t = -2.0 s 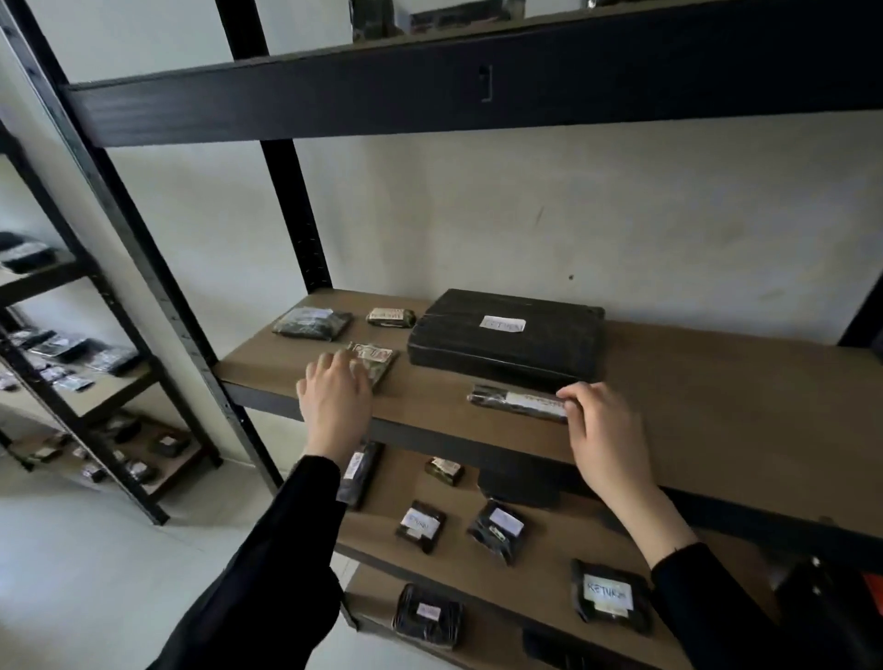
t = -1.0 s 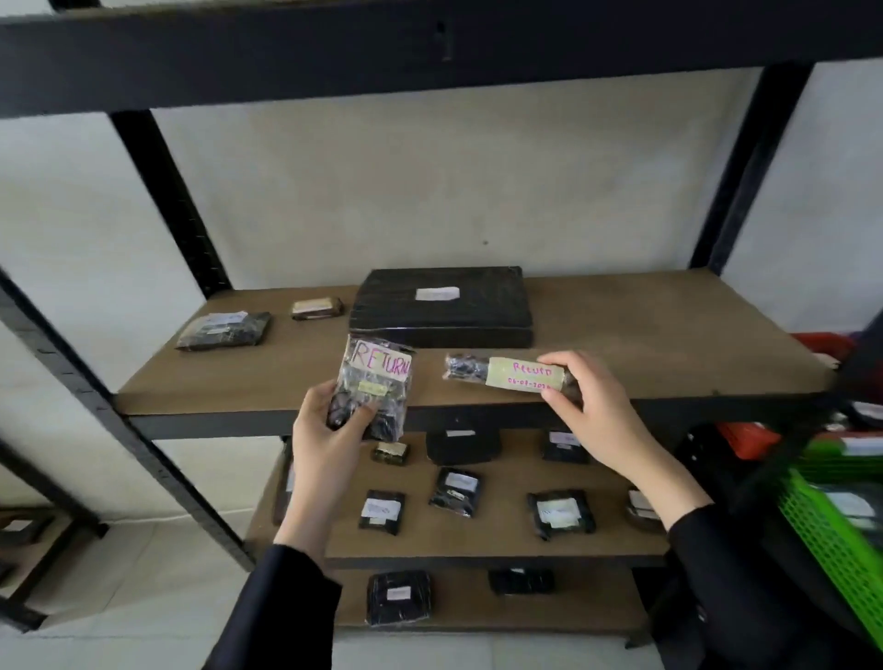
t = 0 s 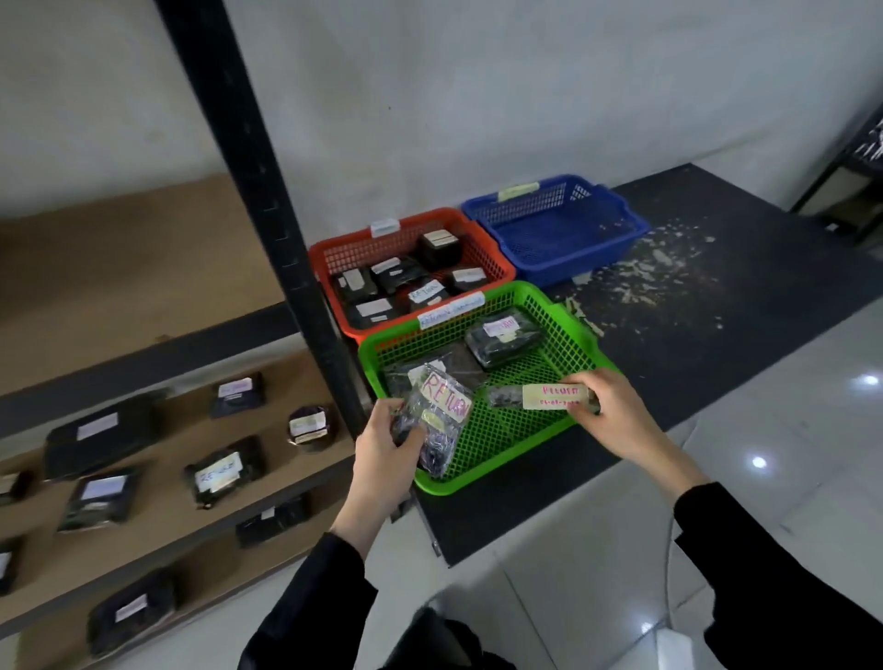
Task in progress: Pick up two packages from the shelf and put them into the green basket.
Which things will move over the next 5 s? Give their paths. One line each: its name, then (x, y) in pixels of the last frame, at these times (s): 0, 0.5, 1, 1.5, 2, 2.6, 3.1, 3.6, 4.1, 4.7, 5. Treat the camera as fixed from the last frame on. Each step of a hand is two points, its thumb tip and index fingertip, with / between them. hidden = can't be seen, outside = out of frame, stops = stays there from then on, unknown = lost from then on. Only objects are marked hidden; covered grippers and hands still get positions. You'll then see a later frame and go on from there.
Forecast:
small shiny packet with large pink RETURN label: (435, 419) (467, 432) (468, 445) (470, 440) (454, 448) stops
long slim package with yellow label: (541, 397) (542, 423) (535, 432) (532, 425) stops
left hand: (421, 422)/(413, 406) (460, 416)/(452, 408) (453, 436)/(445, 424) (457, 423)/(447, 407) (318, 471)/(305, 467) outside outside outside outside outside outside
right hand: (568, 407)/(562, 385) (566, 408)/(550, 399) (559, 413)/(541, 403) (546, 400)/(529, 392) (424, 399)/(408, 387) outside outside outside outside outside outside

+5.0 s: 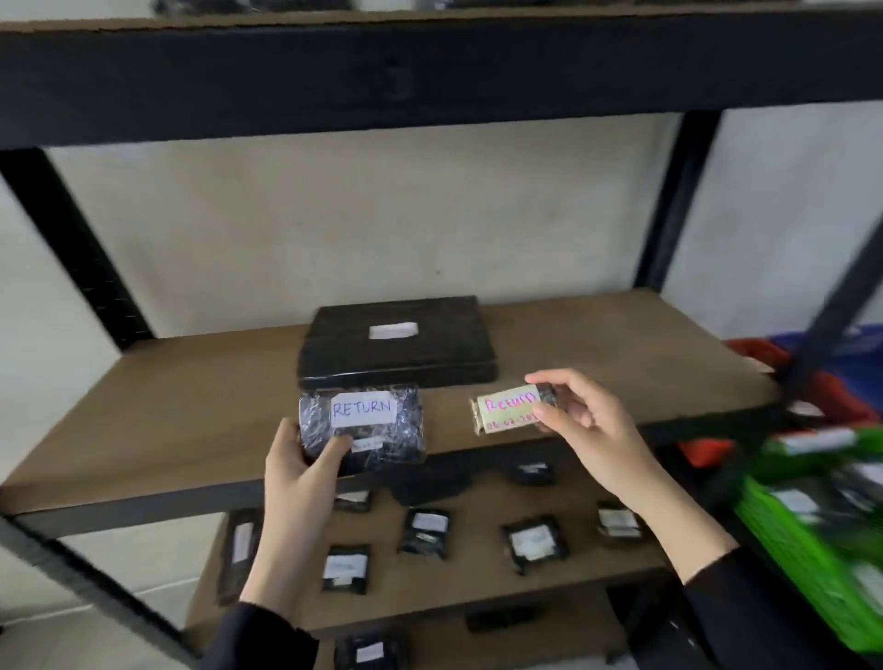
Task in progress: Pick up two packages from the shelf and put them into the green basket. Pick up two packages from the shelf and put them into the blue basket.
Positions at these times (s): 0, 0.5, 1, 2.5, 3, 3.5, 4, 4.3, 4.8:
flat grey wrapped package with purple RETURN label: (362, 426) (723, 519) (874, 527) outside outside stops
small narrow package with yellow Return label: (513, 407) outside outside hidden outside outside outside stops
left hand: (348, 434)/(340, 428) (718, 526)/(708, 500) (867, 528)/(855, 501) outside/(849, 516) outside/(855, 533) outside/(864, 528) (775, 606)/(757, 597) (629, 636)/(626, 625) (535, 567)/(528, 561)
right hand: (533, 409)/(523, 387) outside outside outside outside outside (847, 568)/(825, 549) (714, 597)/(694, 575) (626, 536)/(638, 516)

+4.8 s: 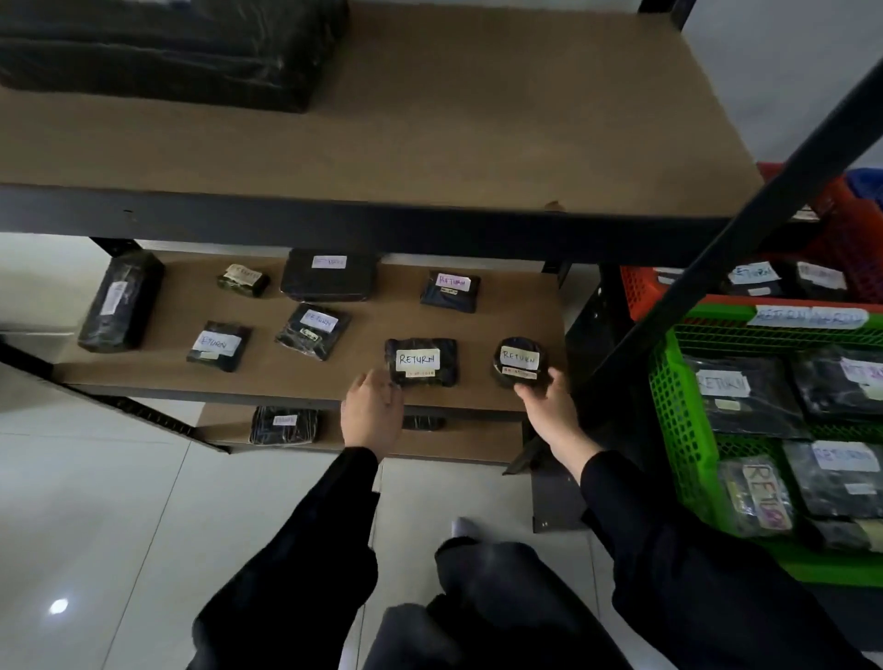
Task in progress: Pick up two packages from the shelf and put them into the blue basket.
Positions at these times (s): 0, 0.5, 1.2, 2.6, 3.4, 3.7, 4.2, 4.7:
black rectangular package with large RETURN label: (421, 361) (421, 362) (395, 401) outside outside outside outside outside
round black package with RETURN label: (519, 362) (519, 363) (523, 418) outside outside outside outside outside
left hand: (395, 390)/(393, 382) (422, 369)/(390, 371) (367, 415)/(370, 399) outside outside outside outside outside
right hand: (516, 383)/(547, 367) (522, 362)/(546, 371) (529, 421)/(539, 404) outside outside outside outside outside

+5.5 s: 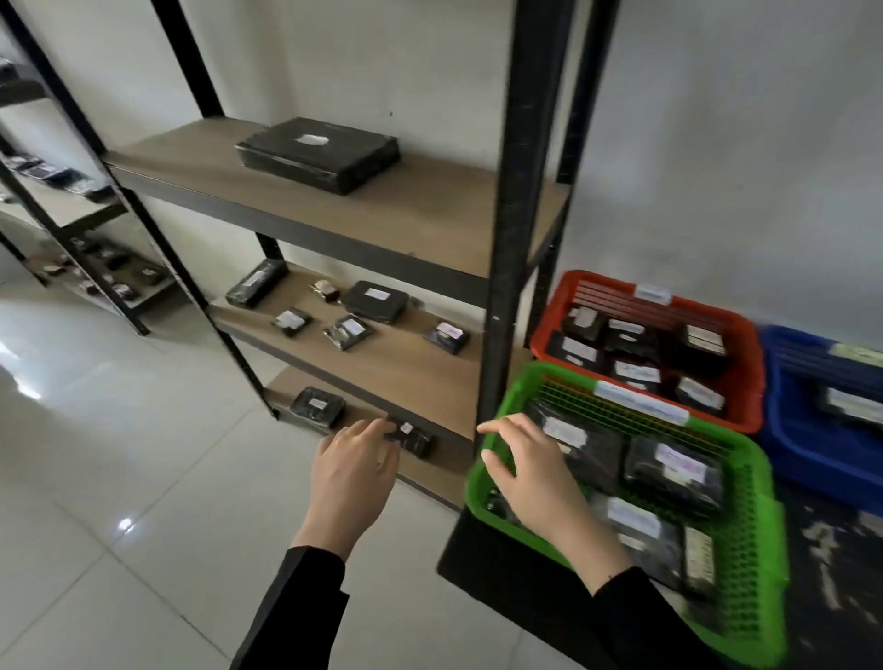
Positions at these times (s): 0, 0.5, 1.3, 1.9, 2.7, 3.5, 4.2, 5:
shiny square package with blue RETURN label: (346, 332) (346, 332) (346, 332) (354, 332) (307, 333) (433, 372) (741, 445) (793, 403)
flat black package with pink RETURN label: (447, 336) (447, 336) (447, 336) (450, 334) (388, 355) (536, 444) outside (830, 399)
left hand: (392, 437)/(397, 425) (286, 392)/(296, 383) (312, 353)/(318, 349) (347, 329)/(336, 327) (305, 336)/(313, 328) (420, 365)/(439, 355) (723, 431)/(737, 417) (778, 403)/(773, 392)
right hand: (484, 447)/(475, 429) (369, 397)/(368, 389) (414, 372)/(425, 368) (448, 321)/(474, 339) (392, 349)/(409, 352) (552, 448)/(587, 440) outside (841, 408)/(838, 414)

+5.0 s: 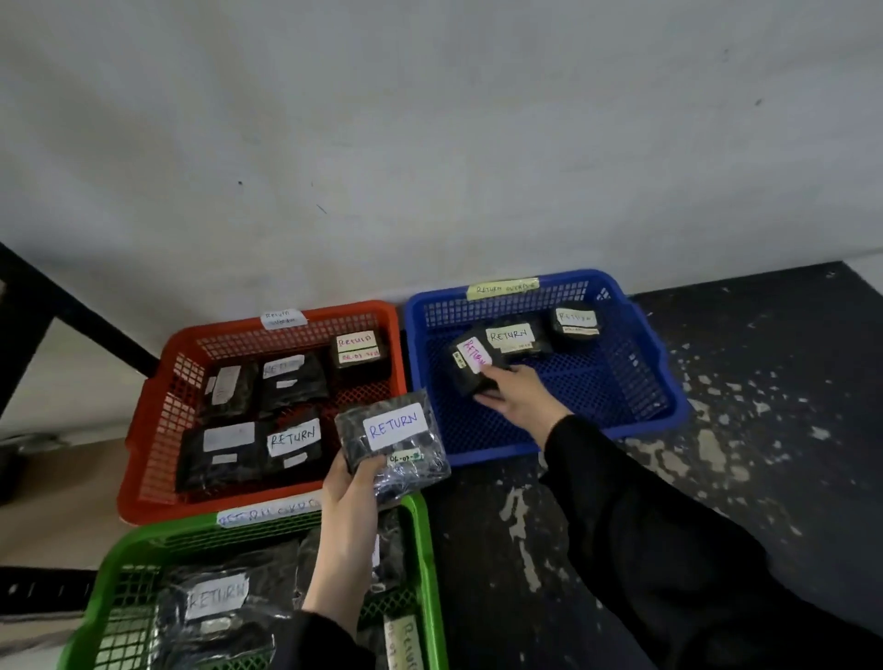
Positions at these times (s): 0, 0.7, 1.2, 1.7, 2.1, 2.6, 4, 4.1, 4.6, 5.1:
shiny square package with blue RETURN label: (393, 443) (430, 416) (480, 408) (482, 416) (482, 410) (474, 415) stops
left hand: (382, 452)/(381, 429) (409, 425)/(422, 406) (465, 398)/(455, 384) (512, 428)/(458, 390) (476, 423)/(458, 390) (465, 470)/(463, 446) outside outside outside outside
right hand: (478, 369)/(486, 367) (491, 371)/(492, 368) (564, 421)/(572, 443) (565, 417)/(572, 439) (565, 431)/(566, 439) (544, 463)/(529, 442) outside outside outside outside

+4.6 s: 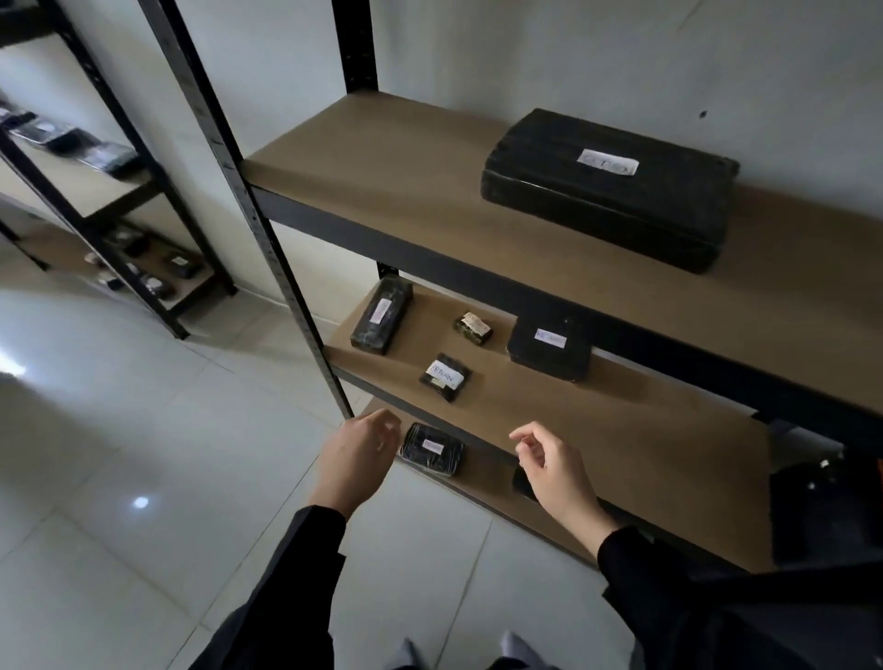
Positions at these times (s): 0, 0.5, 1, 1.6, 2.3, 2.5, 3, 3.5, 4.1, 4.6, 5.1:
small square black package with white RETURN label: (446, 376) (446, 376) (445, 374) (426, 389) (553, 483) (737, 579) outside outside outside outside outside
small box package with yellow and pink Return label: (473, 327) (473, 327) (471, 325) (474, 358) (722, 543) outside outside outside outside outside outside
left hand: (391, 425)/(398, 426) (406, 378)/(410, 384) (448, 371)/(430, 363) (429, 394)/(425, 392) (552, 489)/(559, 465) (729, 573)/(740, 552) outside outside outside outside outside
right hand: (524, 444)/(510, 442) (494, 375)/(494, 358) (478, 320)/(500, 325) (484, 364)/(493, 353) (739, 558)/(772, 538) outside outside outside outside outside outside

